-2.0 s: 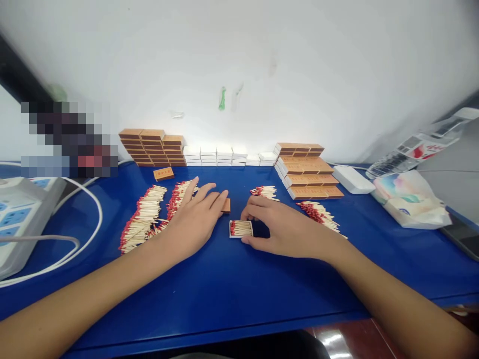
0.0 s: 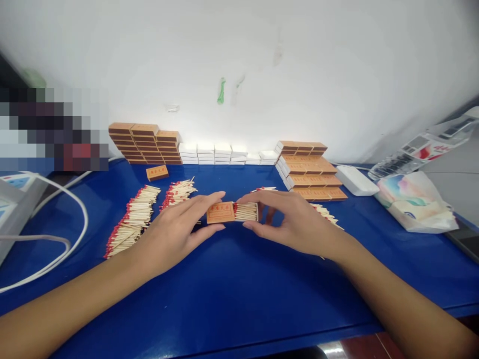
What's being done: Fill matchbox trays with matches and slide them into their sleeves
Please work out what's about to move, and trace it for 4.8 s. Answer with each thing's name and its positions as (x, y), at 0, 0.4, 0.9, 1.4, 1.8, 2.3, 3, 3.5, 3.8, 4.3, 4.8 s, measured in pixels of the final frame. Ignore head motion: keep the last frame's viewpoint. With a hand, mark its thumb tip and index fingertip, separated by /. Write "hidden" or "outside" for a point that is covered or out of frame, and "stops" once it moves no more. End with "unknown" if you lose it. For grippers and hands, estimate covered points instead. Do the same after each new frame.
left hand: (222, 227)/(226, 194) (223, 225)/(224, 192) (223, 224)/(222, 191) (223, 223)/(222, 191) (222, 222)/(219, 190) (222, 224)/(222, 192) (223, 225)/(222, 192) (225, 231)/(231, 199) (226, 230)/(230, 199) (228, 229)/(230, 200) (235, 236)/(229, 202)
right hand: (246, 224)/(237, 204) (247, 222)/(235, 205) (248, 217)/(240, 203) (249, 216)/(240, 198) (248, 217)/(239, 200) (246, 219)/(235, 204) (241, 211)/(233, 200) (240, 209)/(235, 211) (241, 208)/(233, 210) (248, 203)/(234, 190) (240, 222)/(235, 188)

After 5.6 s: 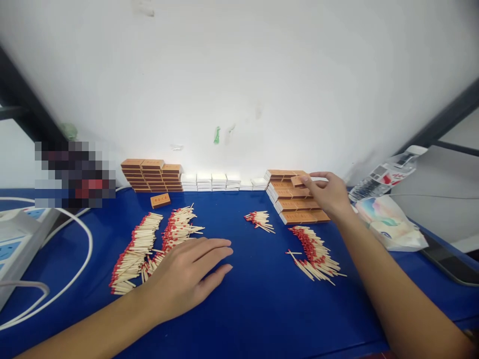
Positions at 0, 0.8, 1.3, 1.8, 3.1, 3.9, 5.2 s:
orange matchbox sleeve: (299, 181) (287, 182) (281, 184) (281, 183) (274, 184) stops
white matchbox tray: (204, 177) (204, 177) (204, 177) (204, 177) (203, 178) (227, 246) (227, 252)
left hand: (226, 263)/(234, 253) (227, 265)/(230, 261) (228, 267)/(229, 265) (228, 267)/(229, 266) (226, 278)/(224, 278) (219, 264)/(219, 232) (220, 262)/(225, 247)
right hand: (297, 174)/(309, 177) (289, 176)/(298, 186) (277, 186)/(289, 186) (275, 185)/(287, 182) (202, 180)/(201, 182) (235, 248)/(235, 248) (263, 231)/(272, 236)

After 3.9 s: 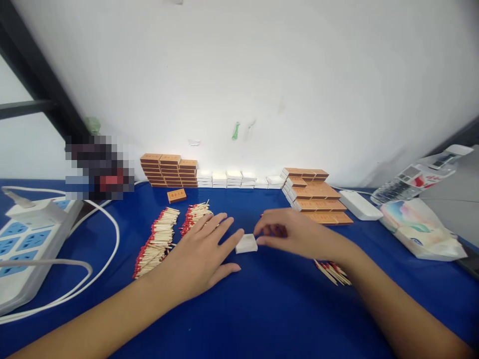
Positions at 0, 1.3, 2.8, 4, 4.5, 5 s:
red-tipped match: hidden (280, 231) (248, 250) (250, 253) hidden hidden
red-tipped match: hidden hidden hidden (268, 234) (248, 252) hidden
left hand: (240, 261)/(240, 229) (242, 259)/(247, 244) (240, 249)/(250, 225) stops
right hand: (256, 246)/(255, 245) (283, 231)/(292, 236) (254, 241)/(254, 245) (270, 235)/(281, 241) (258, 248)/(260, 252) (281, 218)/(284, 224)

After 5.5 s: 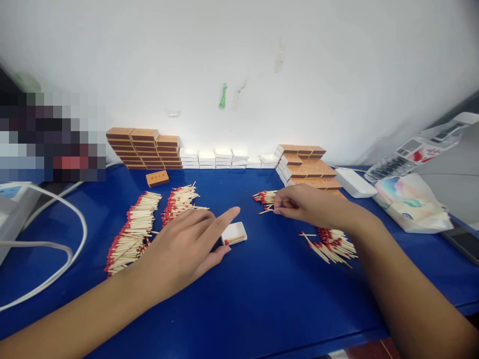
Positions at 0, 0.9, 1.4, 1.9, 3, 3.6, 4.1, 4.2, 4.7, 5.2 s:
red-tipped match: (266, 211) (262, 215) (234, 237) hidden hidden hidden hidden hidden hidden hidden
red-tipped match: hidden hidden hidden (271, 206) (234, 235) hidden hidden hidden hidden hidden
right hand: (274, 210)/(281, 215) (267, 213)/(272, 220) (241, 235)/(240, 239) (279, 202)/(281, 205) (245, 233)/(245, 238) (274, 211)/(273, 212) (275, 206)/(281, 210) (277, 205)/(281, 211) (278, 206)/(280, 211) (272, 212)/(280, 218)

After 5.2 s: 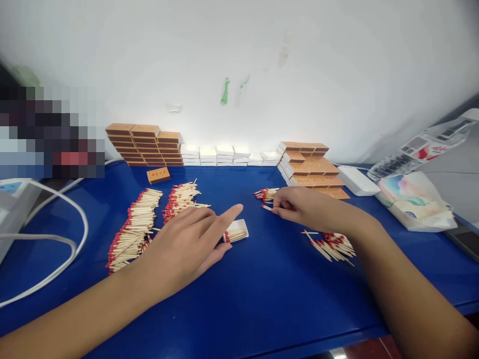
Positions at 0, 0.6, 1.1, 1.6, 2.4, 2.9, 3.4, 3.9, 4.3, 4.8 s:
red-tipped match: (268, 208) (238, 234) hidden hidden hidden hidden hidden hidden hidden hidden
red-tipped match: hidden hidden hidden (271, 202) (245, 223) hidden hidden hidden hidden hidden
red-tipped match: hidden hidden hidden hidden hidden hidden hidden (272, 202) (271, 203) (261, 206)
right hand: (274, 210)/(281, 215) (246, 233)/(250, 237) (275, 199)/(278, 203) (277, 201)/(277, 202) (253, 222)/(258, 227) (255, 220)/(250, 223) (273, 199)/(277, 203) (277, 202)/(282, 205) (272, 203)/(278, 206) (262, 207)/(272, 213)

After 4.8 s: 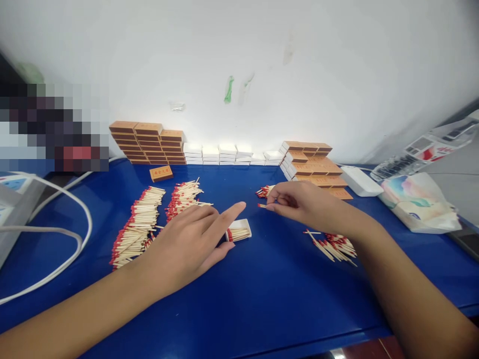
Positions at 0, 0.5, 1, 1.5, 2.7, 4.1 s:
red-tipped match: (264, 205) (240, 230) hidden hidden hidden hidden
red-tipped match: hidden hidden hidden (273, 201) (268, 197) (238, 230)
right hand: (265, 206)/(274, 212) (249, 227)/(249, 232) (277, 197)/(279, 199) (277, 201)/(284, 205) (272, 196)/(273, 198) (245, 230)/(250, 235)

